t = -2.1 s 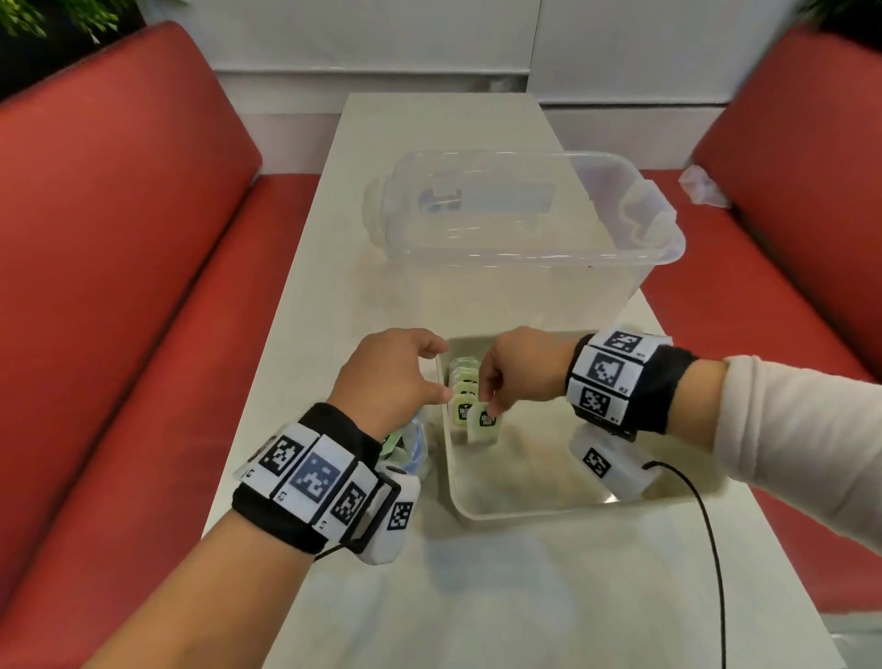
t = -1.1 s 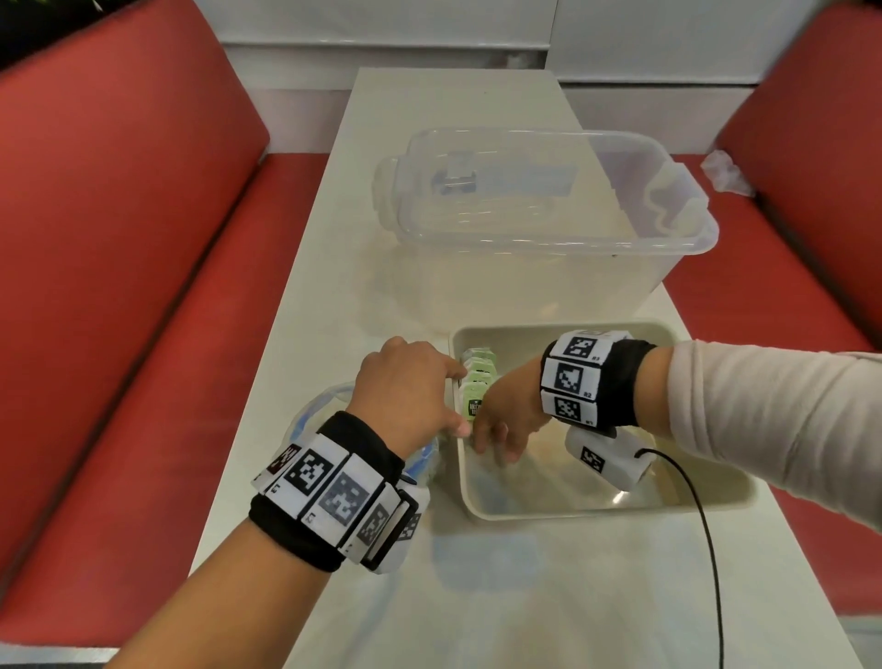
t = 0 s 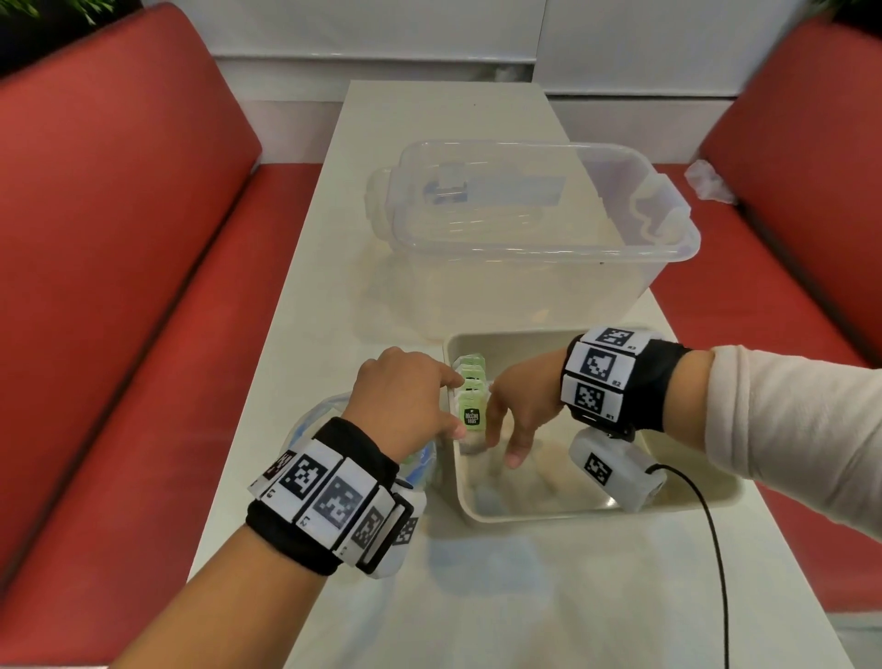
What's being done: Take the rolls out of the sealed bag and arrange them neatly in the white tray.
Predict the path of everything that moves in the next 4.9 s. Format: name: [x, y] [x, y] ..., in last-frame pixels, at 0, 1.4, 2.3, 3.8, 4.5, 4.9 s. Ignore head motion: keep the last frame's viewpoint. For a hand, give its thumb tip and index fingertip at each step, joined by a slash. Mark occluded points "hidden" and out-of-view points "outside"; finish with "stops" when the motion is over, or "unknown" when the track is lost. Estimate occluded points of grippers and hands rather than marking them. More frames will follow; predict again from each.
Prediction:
clear zip bag with blue seal: [331, 421] [351, 463] [337, 469] stops
bunch of white rolls: hidden hidden [383, 406] [441, 396] [444, 400] [439, 392]
white roll with green tag: hidden hidden hidden [519, 350] [504, 374] [507, 374]
left hand: [466, 421]/[465, 372] [289, 477]/[277, 418] [410, 417]/[411, 367] [459, 394]/[474, 381] [459, 394]/[477, 384] [460, 386]/[473, 372]
right hand: [501, 466]/[484, 443] [335, 489]/[336, 491] [376, 356]/[400, 346] [523, 329]/[513, 315] [506, 346]/[501, 329] [504, 346]/[503, 317]

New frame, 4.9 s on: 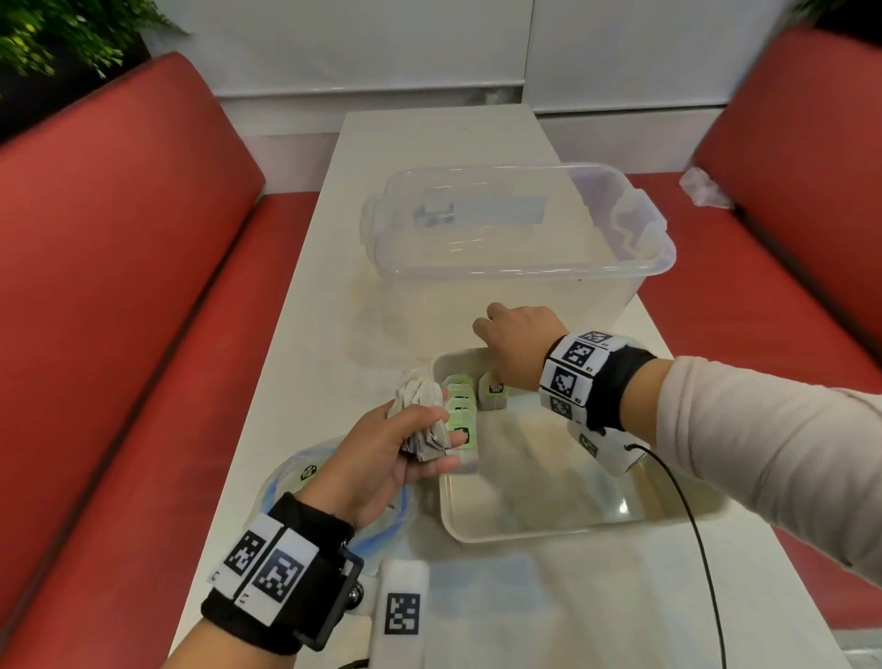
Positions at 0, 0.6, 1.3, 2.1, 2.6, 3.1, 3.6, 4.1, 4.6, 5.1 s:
bunch of white rolls: [420, 414] [424, 396] [417, 406] [418, 405] [447, 402] [421, 401] [427, 409] [427, 413] [433, 393] [460, 383]
white roll with green tag: hidden [455, 379] [507, 404] [492, 402] [491, 402] [491, 402] [491, 402] hidden hidden hidden
white roll with green tag: hidden hidden hidden hidden [476, 415] [533, 398] [503, 420] [493, 409] stops
left hand: [440, 407]/[453, 393] [443, 382]/[454, 368] [435, 394]/[446, 376] [436, 401]/[446, 377] [459, 403]/[477, 390] [438, 399]/[452, 381] [441, 409]/[454, 387] [441, 411]/[453, 389] [449, 398]/[457, 369] [456, 380]/[469, 364]
right hand: [489, 365]/[487, 336] [453, 359]/[458, 356] [511, 387]/[501, 389] [482, 361]/[487, 357] [455, 398]/[456, 350] [500, 383]/[515, 390] [513, 396]/[502, 398] [496, 383]/[498, 386] [430, 342]/[460, 368] [462, 363]/[445, 346]

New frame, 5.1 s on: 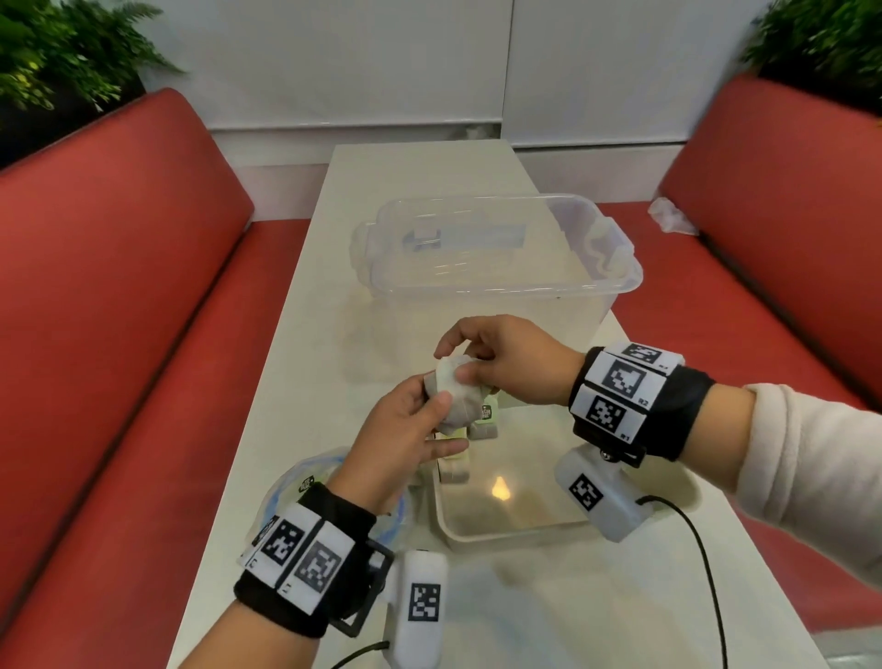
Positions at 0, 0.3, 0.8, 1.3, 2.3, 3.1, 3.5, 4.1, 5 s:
bunch of white rolls: [453, 392] [445, 396] [425, 399] [427, 403] [441, 390] hidden hidden hidden hidden
white roll with green tag: hidden [458, 388] [499, 412] [488, 430] [481, 424] hidden hidden hidden hidden
white roll with green tag: hidden hidden hidden hidden [462, 382] [495, 443] [488, 436] [487, 434] hidden
white roll with green tag: hidden hidden hidden hidden hidden [423, 403] [428, 406] [477, 386] [481, 444]
left hand: [450, 389]/[461, 374] [429, 382]/[453, 383] [408, 385]/[428, 385] [408, 389]/[429, 388] [434, 386]/[434, 370] [419, 398]/[424, 386] [424, 403]/[427, 390] [449, 407]/[446, 366] [433, 430]/[435, 395]
right hand: [455, 373]/[439, 358] [449, 370]/[441, 361] [506, 402]/[479, 400] [486, 416]/[482, 411] [462, 376]/[474, 361] [496, 411]/[485, 423] [487, 407]/[473, 403] [489, 371]/[487, 372] [501, 459]/[490, 462]

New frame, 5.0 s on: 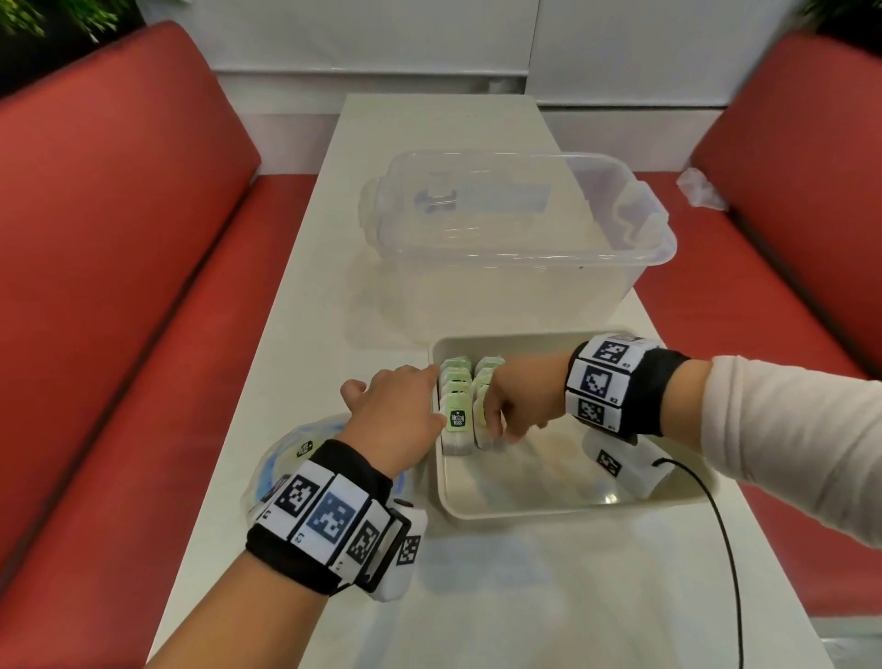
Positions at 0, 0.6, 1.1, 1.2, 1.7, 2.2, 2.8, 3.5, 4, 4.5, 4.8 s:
clear zip bag with blue seal: [309, 458] [309, 458] [310, 498] [321, 486] [322, 490] [325, 480] [322, 495] [319, 484] stops
bunch of white rolls: hidden hidden hidden hidden hidden hidden [339, 465] [341, 436] [427, 421] [460, 404] [459, 405]
white roll with green tag: hidden hidden hidden hidden hidden hidden hidden [365, 398] [499, 389] [526, 405] [503, 435]
left hand: [438, 402]/[441, 365] [440, 398]/[443, 356] [297, 478]/[327, 443] [281, 491]/[314, 431] [299, 514]/[320, 443] [287, 509]/[323, 441] [286, 476]/[321, 425] [317, 408]/[349, 387] [410, 389]/[425, 373] [445, 373]/[457, 361] [441, 375]/[451, 361]
right hand: [507, 435]/[495, 437] [519, 442]/[481, 435] [350, 470]/[334, 473] [349, 504]/[343, 508] [333, 499]/[332, 482] [340, 497]/[344, 493] [341, 465]/[340, 461] [336, 406]/[343, 414] [499, 375]/[496, 371] [526, 398]/[503, 388] [507, 431]/[507, 419]

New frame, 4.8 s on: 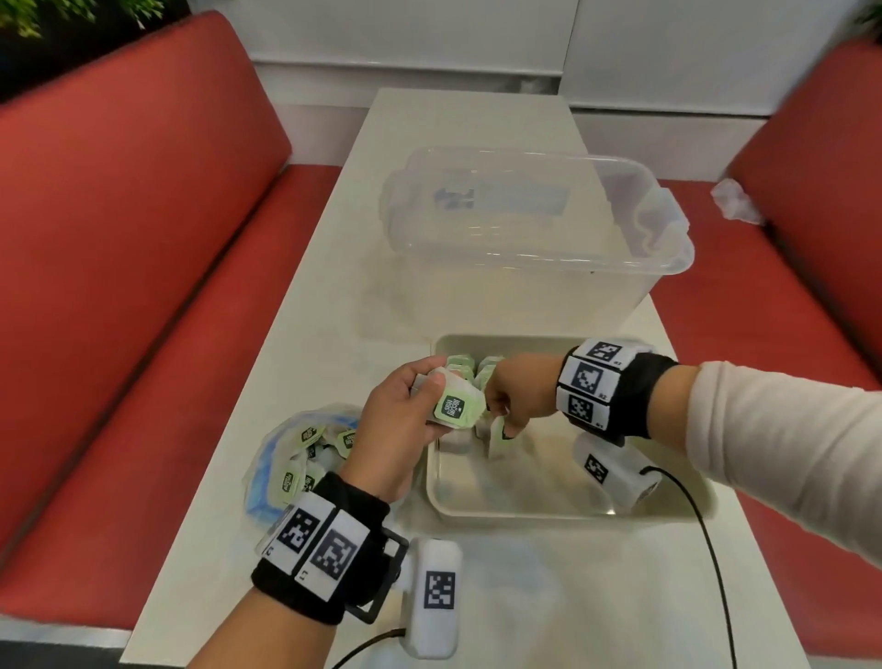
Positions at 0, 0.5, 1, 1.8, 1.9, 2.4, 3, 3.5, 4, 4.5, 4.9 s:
white roll with green tag: [500, 436] [491, 429] [484, 430] [485, 422] stops
white roll with green tag: hidden hidden hidden [536, 356] [542, 359] [539, 355] [523, 379] [521, 382] [522, 383] [522, 384] hidden
white roll with green tag: hidden hidden hidden [468, 385] [468, 386] [464, 387] [457, 386] [458, 385] [467, 358] [537, 371] [524, 389]
left hand: [439, 370]/[451, 357] [440, 372]/[452, 357] [437, 369]/[450, 359] [447, 355]/[461, 341] [447, 357]/[460, 342] [443, 358]/[456, 345] [435, 355]/[448, 343] [438, 354]/[451, 343] [435, 328]/[463, 331] [434, 378]/[444, 342] [428, 405]/[444, 364]
right hand: [505, 432]/[506, 420] [493, 407]/[501, 384] [512, 459]/[486, 446] [545, 345]/[539, 339] [549, 345]/[542, 341] [555, 331]/[543, 327] [535, 354]/[541, 339] [528, 361]/[539, 341] [467, 396]/[487, 361] [548, 357]/[537, 353] [536, 367]/[537, 373]

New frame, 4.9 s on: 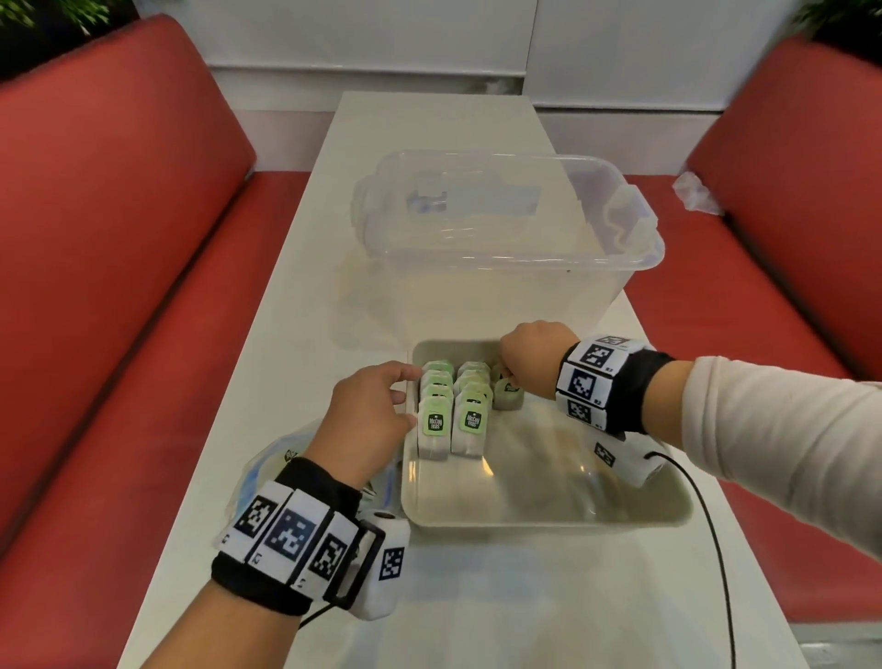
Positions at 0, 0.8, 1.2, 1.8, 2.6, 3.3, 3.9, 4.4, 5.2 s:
clear zip bag with blue seal: [284, 466] [284, 466] [284, 466] [277, 507] [285, 489] stops
white roll with green tag: hidden hidden hidden hidden [349, 437] [521, 394] [507, 394] stops
white roll with green tag: hidden hidden hidden hidden [331, 444] [433, 404] [434, 410] [456, 401] [521, 408]
left hand: [413, 413]/[427, 371] [409, 412]/[427, 373] [377, 387]/[394, 369] [370, 481]/[363, 492] [343, 410]/[338, 420] [428, 380]/[430, 381] [436, 386]/[437, 381] [465, 377]/[448, 359] [428, 422]/[443, 390]
right hand: [518, 368]/[520, 373] [529, 418]/[513, 401] [512, 412]/[493, 390] [353, 465]/[360, 462] [346, 423]/[354, 396] [523, 380]/[519, 372] [520, 361]/[521, 368] [454, 355]/[459, 362] [519, 390]/[516, 391]

